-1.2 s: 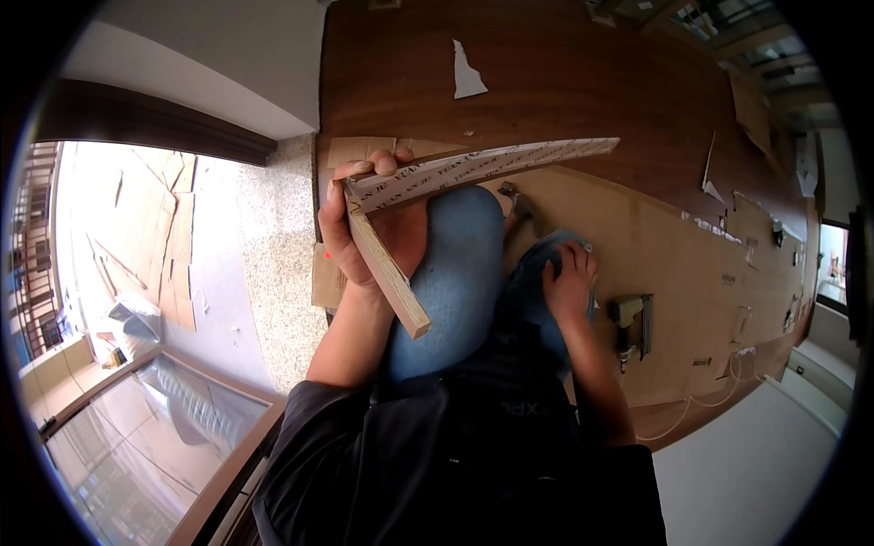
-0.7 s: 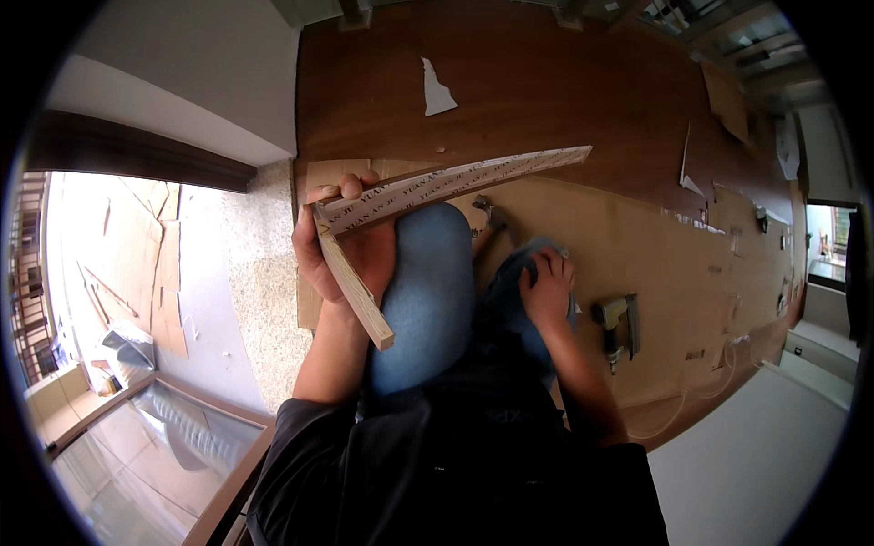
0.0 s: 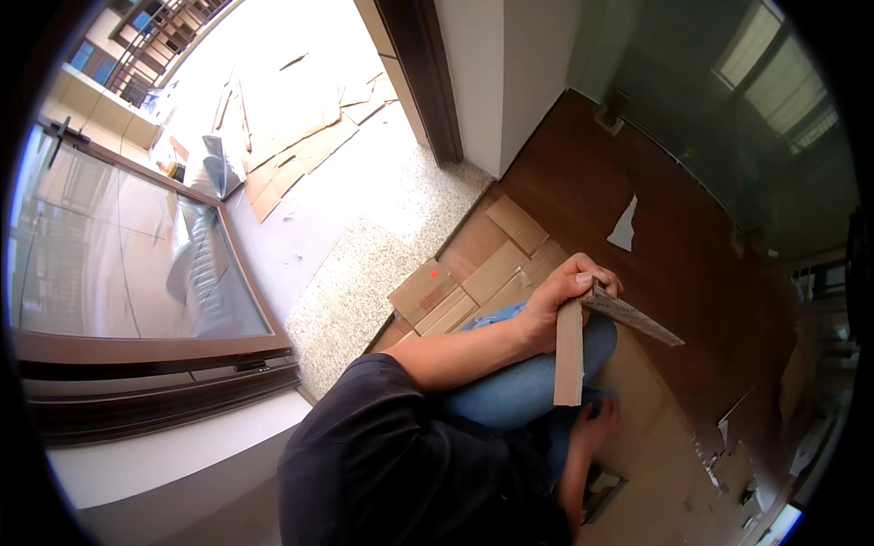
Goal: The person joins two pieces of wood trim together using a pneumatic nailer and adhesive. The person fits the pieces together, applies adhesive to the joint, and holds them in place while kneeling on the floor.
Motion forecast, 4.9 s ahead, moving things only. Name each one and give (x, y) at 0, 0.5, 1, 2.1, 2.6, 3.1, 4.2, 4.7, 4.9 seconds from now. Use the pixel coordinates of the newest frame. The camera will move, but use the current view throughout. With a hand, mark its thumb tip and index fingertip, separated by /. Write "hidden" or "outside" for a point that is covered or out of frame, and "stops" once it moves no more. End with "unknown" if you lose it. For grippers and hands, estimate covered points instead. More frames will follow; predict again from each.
left hand: (583, 277)/(600, 279) (586, 275)/(600, 277) (585, 274)/(600, 275) (598, 281)/(608, 281) (596, 284)/(607, 284) (591, 287)/(603, 287) (582, 422)/(595, 402) stops
right hand: (592, 407)/(605, 399) (594, 408)/(607, 400) (594, 407)/(607, 400) (610, 391)/(619, 388) (604, 387)/(615, 386) (601, 391)/(615, 385) (602, 399)/(613, 391) (564, 424)/(582, 401) (564, 422)/(581, 399)

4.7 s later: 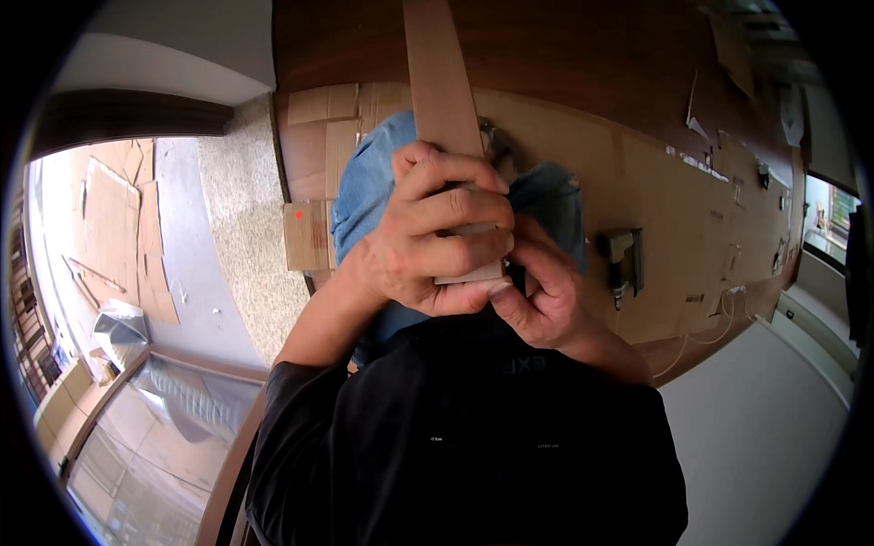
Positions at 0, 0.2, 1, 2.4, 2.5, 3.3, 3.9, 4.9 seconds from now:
L-shaped wood trim assembly: (445, 115) (445, 115) (446, 115) (460, 117) (461, 117) (461, 119) (464, 114) (447, 13)
left hand: (503, 287)/(503, 246) (505, 286)/(504, 243) (502, 285)/(499, 239) (516, 304)/(512, 244) (516, 304)/(513, 243) (506, 333)/(514, 242) (523, 304)/(523, 249) (459, 67)/(428, 54)
right hand: (486, 291)/(488, 245) (483, 290)/(485, 244) (497, 281)/(483, 247) (506, 298)/(489, 251) (507, 298)/(489, 251) (484, 308)/(495, 251) (548, 272)/(526, 197) (459, 34)/(448, 16)

